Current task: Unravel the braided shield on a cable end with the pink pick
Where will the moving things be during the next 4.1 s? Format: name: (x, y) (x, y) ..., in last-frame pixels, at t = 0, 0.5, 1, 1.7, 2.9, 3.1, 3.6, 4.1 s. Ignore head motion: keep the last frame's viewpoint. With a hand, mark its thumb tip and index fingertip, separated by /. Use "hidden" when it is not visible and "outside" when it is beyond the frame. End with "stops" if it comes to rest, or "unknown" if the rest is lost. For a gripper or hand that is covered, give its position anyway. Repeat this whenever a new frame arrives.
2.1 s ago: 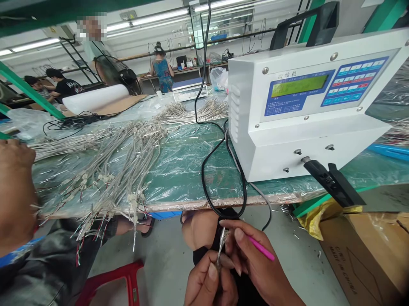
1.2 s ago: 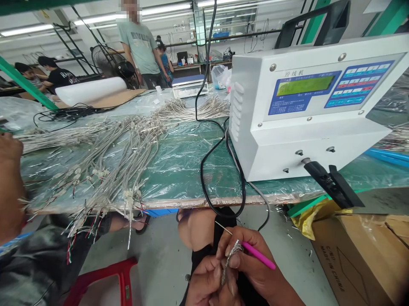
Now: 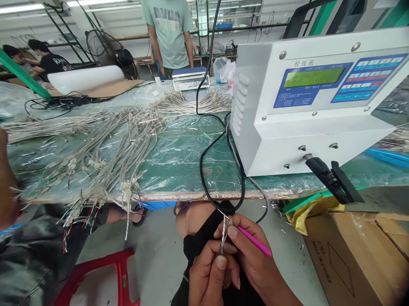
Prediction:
braided shielded cable: (224, 235) (213, 231) (212, 227) (213, 228) stops
pink-handled pick: (250, 237) (266, 261) (251, 270) (251, 271) (250, 272) (252, 259) (249, 245) (249, 244)
left hand: (221, 255)/(234, 254) (216, 241)/(224, 232) (215, 238)/(221, 226) (218, 240)/(223, 228) (217, 240)/(224, 228) (217, 240)/(224, 229) (219, 239)/(226, 228) (219, 238)/(227, 228)
right hand: (229, 228)/(224, 237) (259, 249)/(234, 239) (228, 253)/(226, 249) (228, 248)/(226, 253) (228, 249)/(224, 247) (228, 244)/(229, 247) (226, 239)/(229, 242) (226, 235)/(231, 241)

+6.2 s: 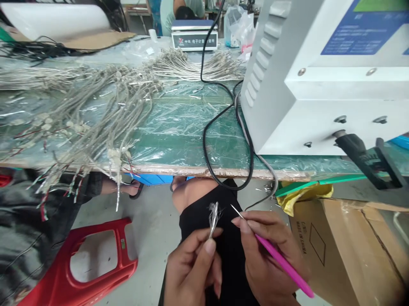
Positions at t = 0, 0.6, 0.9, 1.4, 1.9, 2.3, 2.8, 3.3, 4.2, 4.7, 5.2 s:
braided shielded cable: hidden (218, 213) (218, 213) (217, 214) (220, 216) (229, 216) (224, 218) (222, 216) stops
pink-handled pick: (275, 253) (262, 256) (261, 257) (261, 257) (263, 233) (268, 229) (285, 268) (269, 263) (266, 265) stops
right hand: (246, 222)/(249, 224) (233, 231)/(232, 238) (233, 230)/(233, 237) (233, 232)/(231, 238) (235, 212)/(234, 217) (239, 206)/(239, 208) (251, 234)/(255, 248) (240, 237)/(237, 248) (237, 235)/(235, 248) stops

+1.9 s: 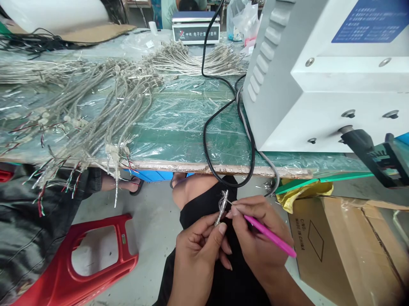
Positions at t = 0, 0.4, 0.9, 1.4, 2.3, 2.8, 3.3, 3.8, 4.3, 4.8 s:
braided shielded cable: (220, 212) (229, 213) (224, 215) (222, 213) stops
pink-handled pick: (264, 230) (270, 227) (286, 267) (271, 261) (268, 263) (267, 261) (266, 261) (265, 260) (266, 262) (264, 264)
left hand: (226, 222)/(229, 213) (229, 223)/(234, 215) (227, 228)/(232, 223) (229, 223)/(231, 216) (232, 223)/(230, 214) stops
right hand: (236, 209)/(235, 215) (240, 203)/(240, 205) (252, 231)/(256, 246) (241, 234)/(238, 245) (237, 233)/(235, 245) (237, 230)/(237, 246) (235, 231)/(235, 245) (236, 230)/(234, 244) (236, 231)/(234, 243) (233, 232)/(230, 243)

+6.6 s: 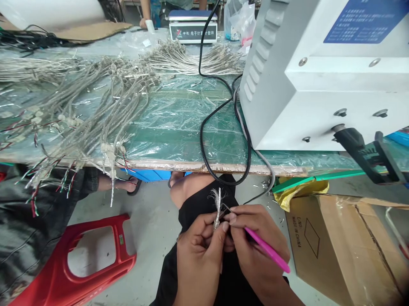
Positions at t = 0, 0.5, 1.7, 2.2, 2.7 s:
pink-handled pick: (259, 241) (263, 254) (255, 234) (267, 250) (263, 254)
right hand: (237, 218)/(231, 224) (235, 227)/(231, 240) (231, 219)/(229, 227) (235, 226)/(234, 236) (233, 229)/(231, 241)

